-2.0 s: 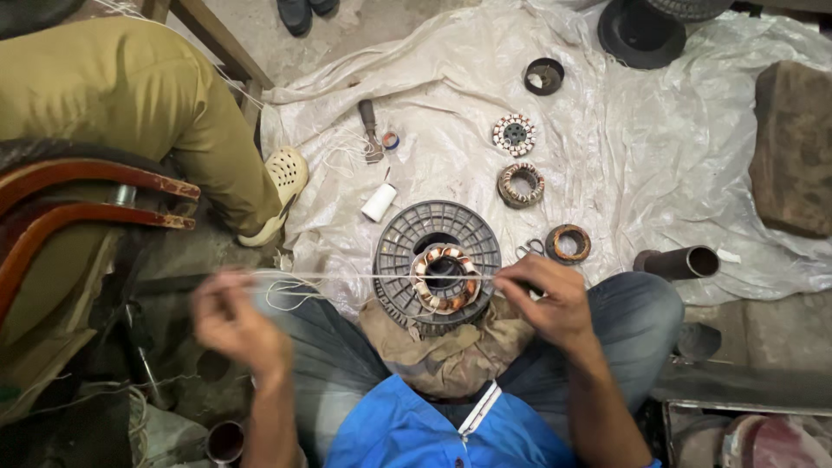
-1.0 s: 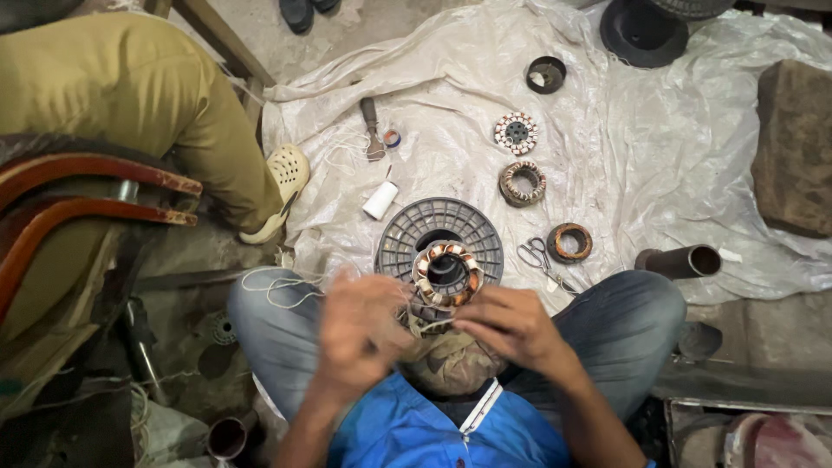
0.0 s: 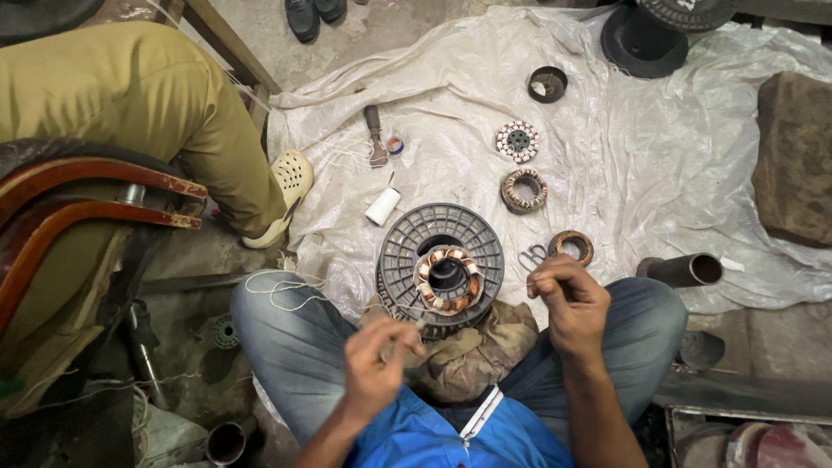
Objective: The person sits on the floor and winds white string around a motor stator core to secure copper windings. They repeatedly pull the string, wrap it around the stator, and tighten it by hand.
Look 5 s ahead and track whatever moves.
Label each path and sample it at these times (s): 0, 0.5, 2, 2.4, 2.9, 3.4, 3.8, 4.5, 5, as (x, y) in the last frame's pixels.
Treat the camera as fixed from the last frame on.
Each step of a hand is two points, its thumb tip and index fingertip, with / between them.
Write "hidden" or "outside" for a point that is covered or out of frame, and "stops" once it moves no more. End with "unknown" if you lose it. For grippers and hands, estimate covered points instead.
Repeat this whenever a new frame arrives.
left hand: (412, 334)/(418, 329) (449, 349)/(444, 327) (438, 345)/(436, 341) (438, 337)/(438, 333) (446, 319)/(434, 279) (441, 320)/(430, 290) (442, 322)/(431, 292) (438, 320)/(432, 311) (451, 348)/(452, 332)
right hand: (540, 278)/(538, 279) (468, 339)/(480, 328) (473, 340)/(476, 329) (489, 334)/(493, 325) (493, 298)/(498, 292) (480, 303)/(487, 301) (479, 304)/(487, 303) (462, 296)/(466, 282) (415, 418)/(414, 404)

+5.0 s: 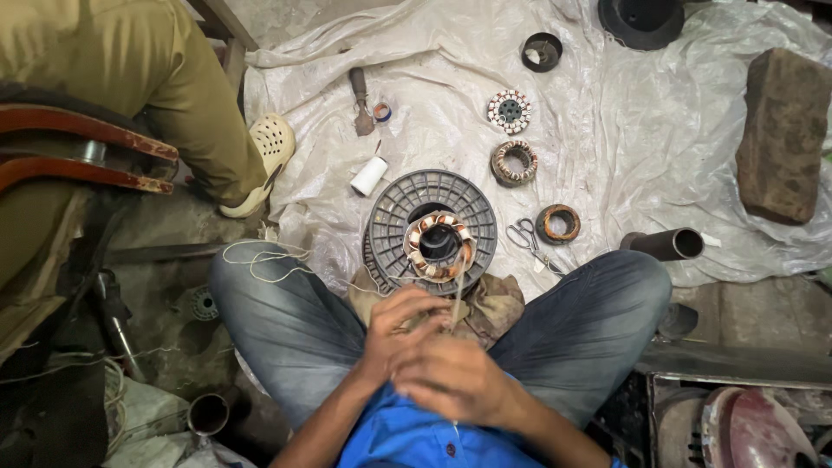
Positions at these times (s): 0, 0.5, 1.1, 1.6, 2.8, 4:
white string: (286, 260) (286, 261) (296, 271) (307, 277) (307, 278) (450, 279)
left hand: (442, 320)/(443, 303) (461, 352)/(467, 334) (443, 332)/(447, 319) (444, 416)/(458, 409) (391, 335)/(402, 339) (401, 382)/(409, 362)
right hand: (407, 390)/(406, 376) (468, 296)/(476, 274) (434, 378)/(416, 364) (454, 343)/(444, 326) (453, 301)/(463, 291) (679, 276)/(689, 277)

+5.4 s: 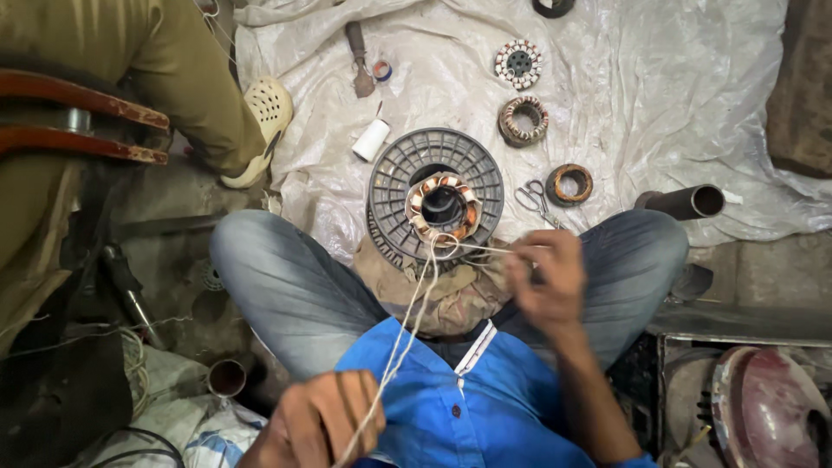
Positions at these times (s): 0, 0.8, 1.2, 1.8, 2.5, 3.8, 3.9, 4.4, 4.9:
white string: (429, 276) (405, 274) (451, 211) (453, 213) (455, 194) (455, 192) (456, 193) (454, 213) (604, 216)
left hand: outside (370, 371)/(405, 378) (367, 95)/(362, 76) (435, 253)/(447, 234) (441, 251)/(435, 231) (448, 254)/(445, 227) (449, 255)/(444, 228) stops
right hand: (509, 257)/(518, 255) (442, 269)/(440, 258) (449, 263)/(451, 255) (461, 265)/(465, 261) (453, 223)/(463, 222) (457, 210)/(465, 199) (473, 214)/(480, 200) (504, 257)/(511, 249) (671, 185)/(675, 177)

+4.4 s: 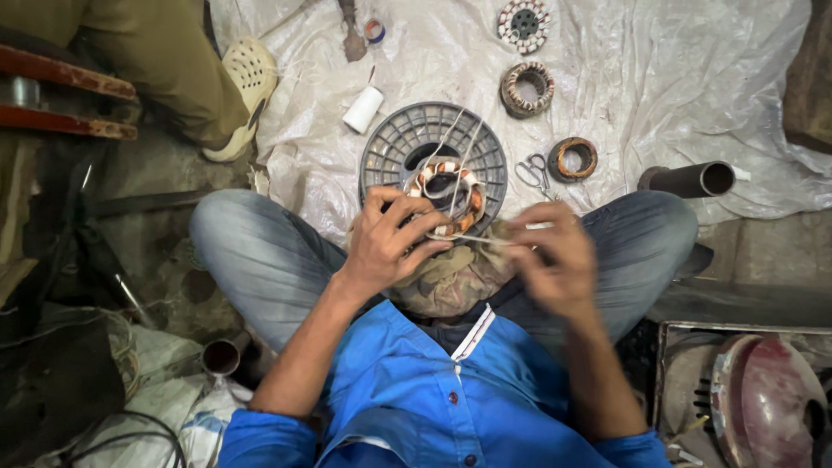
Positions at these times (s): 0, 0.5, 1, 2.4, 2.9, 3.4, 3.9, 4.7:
white string: (454, 202) (617, 206) (628, 219) (633, 270) (635, 265) (635, 270) (625, 270) (462, 246)
left hand: (445, 244)/(442, 218) (444, 242)/(437, 215) (441, 245)/(442, 221) (428, 245)/(438, 216) (429, 244)/(433, 219) (438, 308)/(444, 295) (453, 334)/(446, 288) (394, 323)/(371, 277)
right hand: (507, 250)/(515, 242) (695, 175)/(699, 165) (445, 272)/(457, 265) (434, 291)/(427, 284) (439, 295)/(433, 289) (471, 339)/(467, 330) (487, 318)/(489, 307) (467, 319)/(472, 305)

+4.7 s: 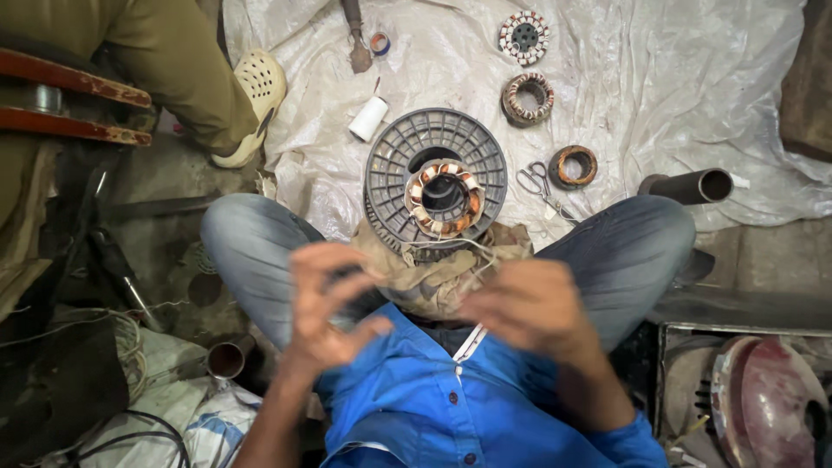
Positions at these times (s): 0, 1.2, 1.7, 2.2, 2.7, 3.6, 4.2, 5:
white string: (462, 243) (353, 197) (342, 235) (265, 231) (259, 223) (270, 225) stops
left hand: (396, 317)/(374, 272) (241, 187)/(189, 175) (223, 229)/(232, 223) (426, 282)/(422, 277) (330, 252)/(318, 232) (472, 306)/(476, 299) (449, 261)/(444, 248) (436, 240)/(425, 218)
right hand: (467, 314)/(471, 300) (519, 251)/(525, 242) (519, 241)/(525, 234) (469, 283)/(474, 268) (489, 255)/(491, 243) (494, 242)/(487, 234) (469, 257)/(473, 240) (487, 234)/(491, 228)

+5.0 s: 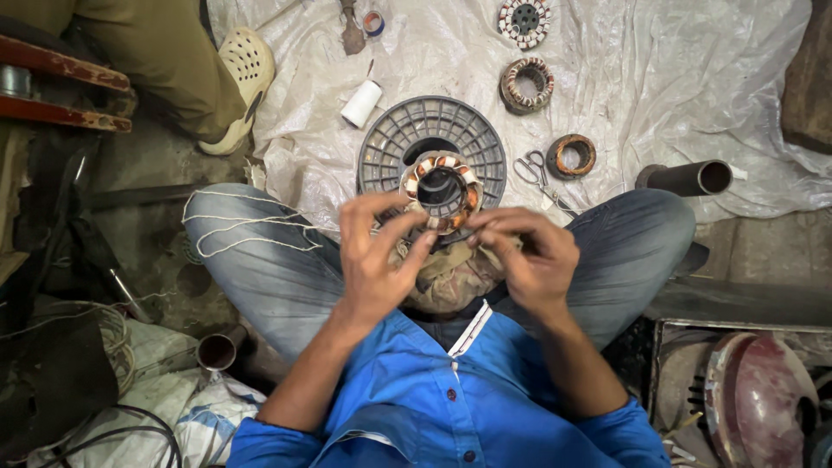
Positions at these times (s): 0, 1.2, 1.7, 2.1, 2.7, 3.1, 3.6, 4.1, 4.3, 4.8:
white string: (257, 220) (257, 218) (248, 224) (238, 227) (239, 228) (240, 231) (459, 234) (339, 235) (381, 235) (370, 237)
left hand: (434, 237)/(423, 215) (437, 245)/(424, 210) (434, 248)/(435, 235) (430, 250)/(434, 236) (435, 275)/(429, 264) (448, 340)/(450, 331) (419, 268)/(436, 262) (428, 264)/(443, 262) (432, 259)/(445, 256) (435, 259)/(447, 258)
right hand: (487, 231)/(492, 226) (462, 220)/(464, 213) (457, 214)/(460, 202) (452, 218)/(451, 206) (442, 339)/(439, 324) (471, 294)/(449, 275) (759, 195)/(820, 193) (476, 237)/(483, 225) (639, 186)/(639, 196) (480, 236)/(489, 226)

